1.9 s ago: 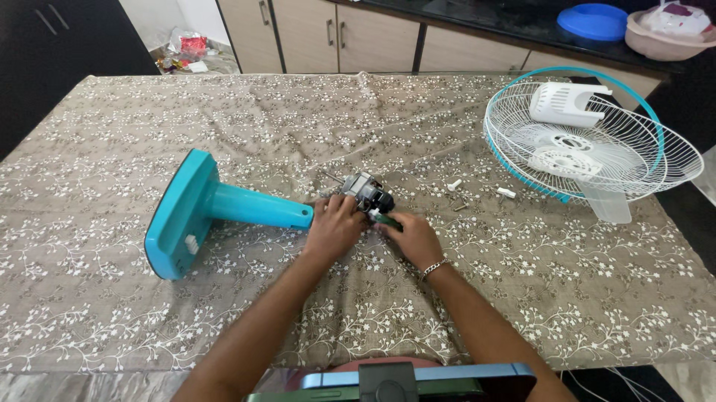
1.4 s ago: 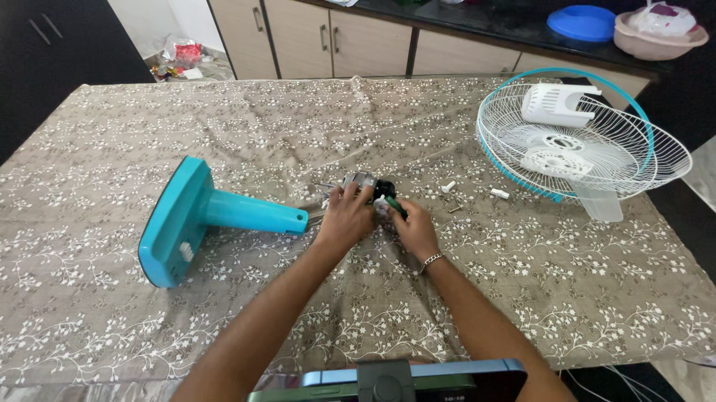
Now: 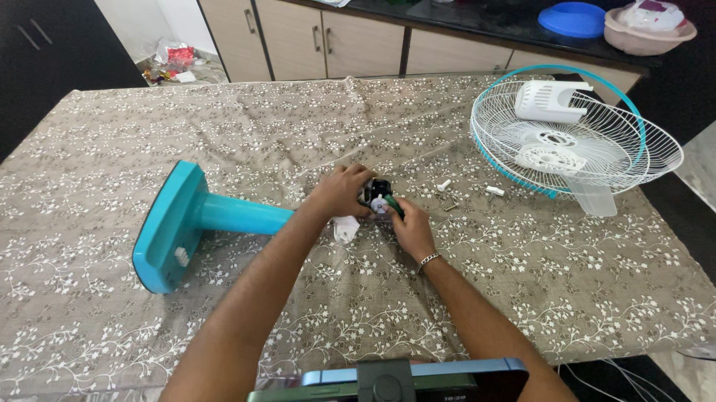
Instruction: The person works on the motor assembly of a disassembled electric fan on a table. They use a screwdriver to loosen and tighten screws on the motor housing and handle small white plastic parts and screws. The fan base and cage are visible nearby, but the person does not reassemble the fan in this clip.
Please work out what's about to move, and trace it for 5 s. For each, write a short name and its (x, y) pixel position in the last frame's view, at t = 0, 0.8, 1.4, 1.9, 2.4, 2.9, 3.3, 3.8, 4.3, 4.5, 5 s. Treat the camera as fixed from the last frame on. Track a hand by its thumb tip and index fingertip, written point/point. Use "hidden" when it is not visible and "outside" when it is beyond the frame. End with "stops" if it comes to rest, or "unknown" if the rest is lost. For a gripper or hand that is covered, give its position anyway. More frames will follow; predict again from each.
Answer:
fan motor assembly: (373, 195) (358, 194) (358, 193) (357, 190) (358, 190) (362, 196) (362, 192) stops
green-handled screwdriver: (394, 204) (381, 187) (379, 183) (379, 181) (377, 179) (378, 178) (377, 177) (377, 178) stops
left hand: (368, 219)/(374, 174) (359, 212)/(356, 182) (356, 207)/(354, 195) (358, 204)/(359, 193) (359, 205)/(363, 197) (357, 210)/(357, 180) (362, 212)/(364, 202) (358, 203)/(353, 189) (359, 208)/(360, 195) (359, 209)/(358, 193) (363, 211)/(372, 173)
right hand: (386, 207)/(390, 200) (374, 190)/(381, 201) (373, 187)/(379, 195) (371, 186)/(378, 190) (370, 184)/(381, 190) (374, 183)/(381, 184) (374, 183)/(382, 185) (374, 185)/(382, 185) (371, 187)/(380, 194) (370, 187)/(382, 192) (372, 187)/(378, 184)

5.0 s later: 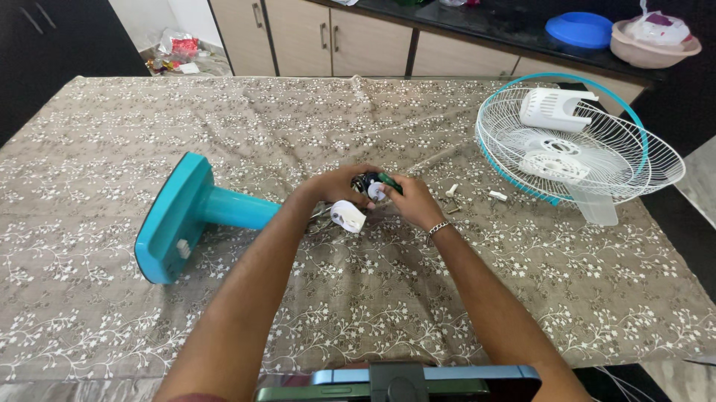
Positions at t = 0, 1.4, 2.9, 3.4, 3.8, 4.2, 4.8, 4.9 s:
green-handled screwdriver: (389, 182) (400, 200) (389, 205) stops
right hand: (381, 187)/(386, 184) (390, 205)/(384, 202) (377, 207)/(371, 211) (381, 209)/(376, 206) (382, 206)/(380, 202) (379, 204)/(377, 203) (380, 201)/(382, 196) (379, 204)/(382, 200)

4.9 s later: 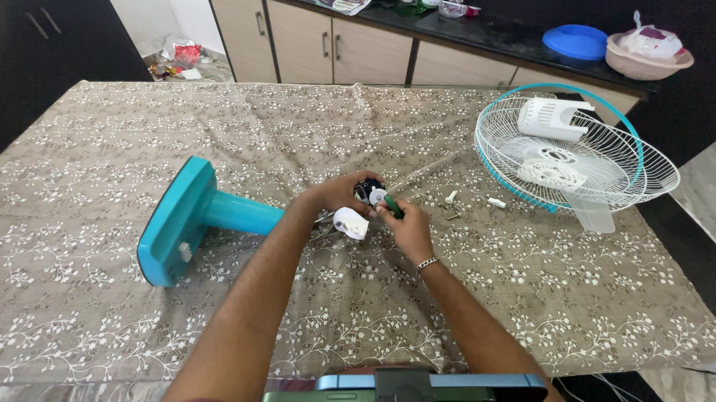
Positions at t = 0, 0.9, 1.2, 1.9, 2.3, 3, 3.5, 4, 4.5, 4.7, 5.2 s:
green-handled screwdriver: (394, 207) (392, 205) (390, 205) (392, 203) (427, 192) (408, 204) (401, 204) (394, 204) (393, 203) (384, 209) hidden
right hand: (381, 210)/(384, 206) (379, 206)/(385, 208) (377, 207)/(387, 205) (380, 207)/(388, 208) (420, 191)/(407, 196) (391, 206)/(394, 201) (384, 207)/(391, 202) (378, 204)/(389, 199) (379, 205)/(386, 196) (370, 212)/(377, 194) (376, 218)/(371, 200)

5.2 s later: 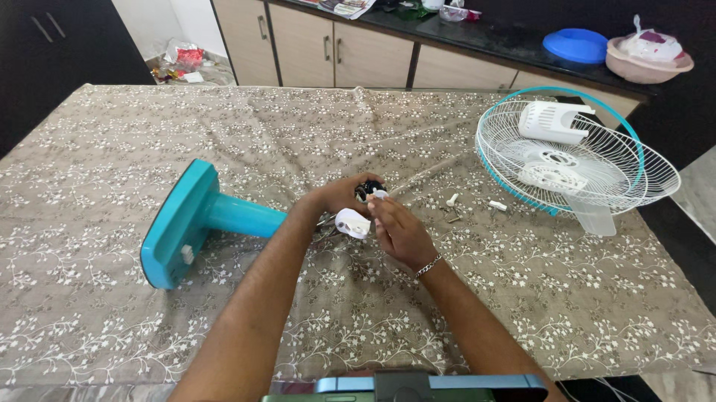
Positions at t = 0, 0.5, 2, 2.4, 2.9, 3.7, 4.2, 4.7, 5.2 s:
right hand: (378, 222)/(373, 203) (379, 217)/(370, 201) (423, 181)/(415, 186) (380, 207)/(384, 201) (380, 208)/(384, 204) (380, 211)/(385, 207) (380, 211)/(381, 199) (378, 211)/(388, 199) (377, 210)/(384, 205)

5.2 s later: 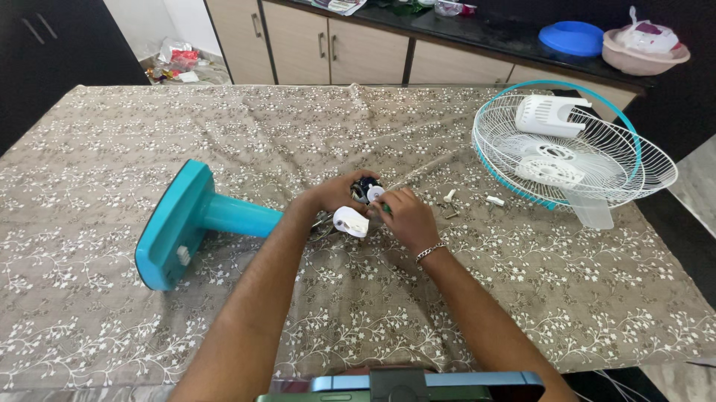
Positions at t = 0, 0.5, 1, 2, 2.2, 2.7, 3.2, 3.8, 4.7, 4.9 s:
green-handled screwdriver: (385, 208) (389, 207) (389, 205) (390, 208) (390, 209) (393, 210) (393, 206) (388, 202) (412, 200) (404, 207)
right hand: (375, 207)/(382, 201) (379, 206)/(389, 203) (378, 205)/(387, 202) (378, 209)/(380, 197) (377, 209)/(379, 201) (381, 210)/(379, 202) (374, 207)/(384, 200) (373, 203)/(387, 205) (400, 202)/(395, 200) (393, 208)/(395, 201)

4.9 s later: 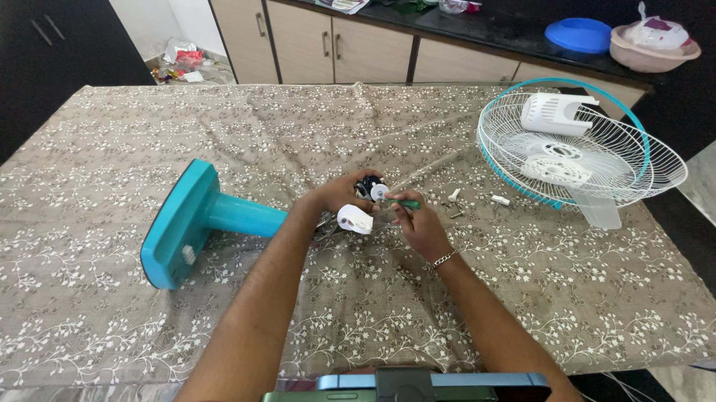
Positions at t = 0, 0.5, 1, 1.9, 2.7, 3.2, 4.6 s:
right hand: (396, 206)/(398, 199) (396, 212)/(396, 204) (397, 211)/(395, 198) (392, 209)/(396, 196) (391, 207)/(384, 193) (384, 211)/(377, 202) (380, 214)/(368, 204)

